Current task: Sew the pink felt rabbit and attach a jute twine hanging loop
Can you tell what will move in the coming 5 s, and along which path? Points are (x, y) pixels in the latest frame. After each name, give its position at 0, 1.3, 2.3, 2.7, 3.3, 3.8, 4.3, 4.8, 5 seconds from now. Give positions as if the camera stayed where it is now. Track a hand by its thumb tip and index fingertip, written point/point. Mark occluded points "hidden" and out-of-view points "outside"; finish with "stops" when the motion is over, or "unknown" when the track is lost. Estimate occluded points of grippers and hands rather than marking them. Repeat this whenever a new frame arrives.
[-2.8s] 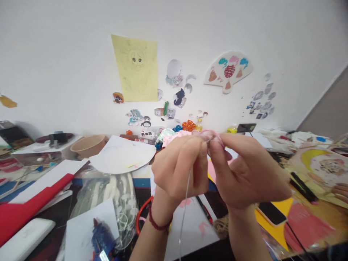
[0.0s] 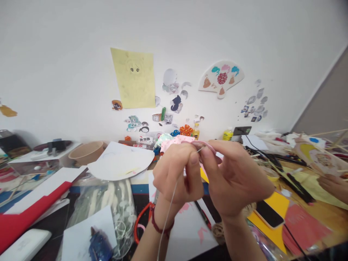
pink felt rabbit with twine loop: (200, 146) (198, 144) (196, 143) (195, 144) (197, 146) (195, 146) (195, 146) (195, 145) (192, 144)
thin white wire: (171, 199) (167, 191) (176, 204) (157, 192) (161, 202) (162, 201) (160, 198) (167, 203) (169, 203)
left hand: (196, 154)/(204, 155) (195, 148)/(201, 154) (197, 150)/(200, 152) (189, 149)/(199, 152) (192, 151)/(202, 157) (191, 151)/(201, 157) (190, 152)/(201, 157) (193, 152)/(201, 154) (194, 150)/(201, 158)
right hand: (205, 148)/(204, 145) (202, 148)/(198, 148) (201, 148)/(196, 147) (202, 147)/(195, 145) (204, 149)/(197, 146) (203, 150)/(193, 145) (203, 151)/(195, 147) (202, 152)/(196, 148) (196, 153)/(197, 149)

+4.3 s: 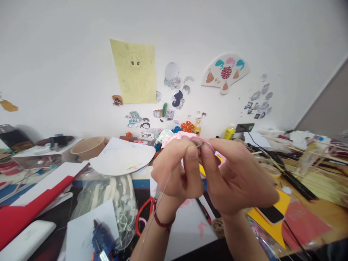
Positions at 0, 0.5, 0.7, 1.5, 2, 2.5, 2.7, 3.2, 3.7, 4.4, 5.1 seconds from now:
thin white wire: (162, 194) (169, 200) (170, 199) (162, 194) (165, 199) (156, 183) (159, 187) (167, 194) (155, 181) (162, 183) (163, 191)
right hand: (206, 147)/(199, 142) (206, 148)/(200, 144) (199, 149)/(201, 144) (212, 145)/(202, 143) (209, 146)/(200, 146) (208, 144)/(198, 144) (208, 145)/(197, 145) (205, 144)/(198, 145) (206, 141)/(196, 141) (204, 142)/(198, 145) (205, 144)/(197, 143)

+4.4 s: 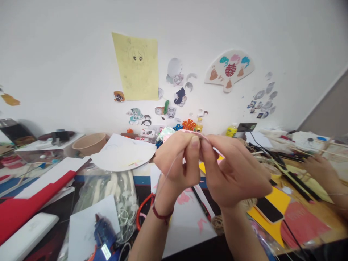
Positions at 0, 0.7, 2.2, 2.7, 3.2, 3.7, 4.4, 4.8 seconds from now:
thin white wire: (165, 180) (166, 188) (176, 192) (166, 191) (174, 192) (173, 192) (183, 189) (164, 190)
left hand: (199, 141)/(204, 150) (196, 142)/(202, 149) (196, 143)/(207, 148) (196, 142)/(207, 150) (204, 142)/(210, 153) (204, 141)/(212, 153) (200, 140)/(205, 147) (198, 142)/(204, 149)

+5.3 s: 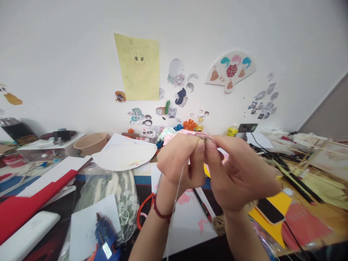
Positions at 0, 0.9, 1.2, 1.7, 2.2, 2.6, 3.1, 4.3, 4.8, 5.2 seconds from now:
pink felt rabbit with twine loop: (203, 136) (205, 136) (205, 136) (208, 138) (208, 139) (206, 138) (207, 140) stops
thin white wire: (178, 190) (176, 190) (178, 190) (171, 190) (182, 191) (164, 175) (170, 190) (168, 188) (179, 192) (167, 190)
left hand: (202, 142)/(212, 152) (208, 141)/(213, 152) (208, 140)/(213, 150) (207, 143)/(216, 156) (209, 141)/(217, 154) (203, 147)/(209, 152) (209, 145)/(219, 157) (207, 143)/(213, 155) (212, 143)/(216, 155) (213, 146)/(214, 157)
right hand: (213, 142)/(202, 142) (212, 142)/(205, 140) (215, 142)/(204, 143) (211, 143)/(208, 139) (212, 145)/(207, 140) (210, 148)/(210, 146) (212, 141)/(205, 145) (216, 143)/(207, 141) stops

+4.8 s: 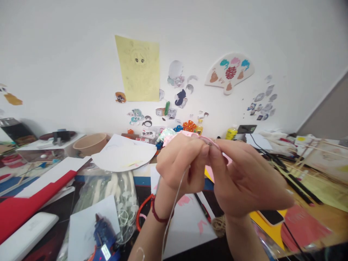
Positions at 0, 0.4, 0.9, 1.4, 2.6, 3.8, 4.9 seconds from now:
pink felt rabbit with twine loop: (208, 141) (208, 142) (207, 141) (209, 141) (209, 141) (187, 158) (192, 152)
thin white wire: (178, 192) (167, 190) (180, 193) (174, 193) (179, 191) (139, 151) (148, 146)
left hand: (212, 144)/(215, 156) (212, 147)/(213, 158) (208, 144)/(215, 154) (212, 147)/(215, 156) (204, 144)/(217, 156) (184, 120)/(190, 137) (189, 120)/(193, 138)
right hand: (215, 147)/(208, 142) (218, 145)/(207, 142) (212, 148)/(205, 144) (215, 145)/(208, 141) (209, 148)/(206, 146) (202, 148)/(199, 140) (203, 144)/(200, 146)

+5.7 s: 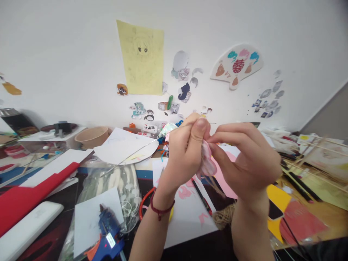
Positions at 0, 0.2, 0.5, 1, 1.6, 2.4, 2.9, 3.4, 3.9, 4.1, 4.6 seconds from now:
pink felt rabbit with twine loop: (207, 158) (208, 161) (206, 162) (203, 156) (206, 160) (206, 149) (204, 145) (215, 182) (198, 185) (193, 175) (219, 166)
thin white wire: (147, 144) (145, 146) (145, 137) (143, 134) (148, 136) (167, 148) (167, 157) (181, 155) hidden hidden hidden
left hand: (205, 117)/(203, 147) (204, 119)/(205, 149) (204, 115)/(201, 144) (205, 113)/(202, 139) (203, 115)/(203, 142) (195, 119)/(201, 136) (182, 113)/(185, 121) (196, 178)/(191, 167) (191, 186)/(190, 173) (187, 179)/(187, 177) (213, 155)/(206, 167)
right hand: (210, 141)/(208, 142) (210, 144)/(209, 146) (210, 144)/(210, 145) (212, 141)/(207, 138) (212, 142)/(209, 138) (207, 139)/(203, 142) (211, 139)/(212, 135) (210, 169)/(206, 159) (191, 176)/(192, 165) (197, 169)/(186, 163) (215, 166)/(215, 163)

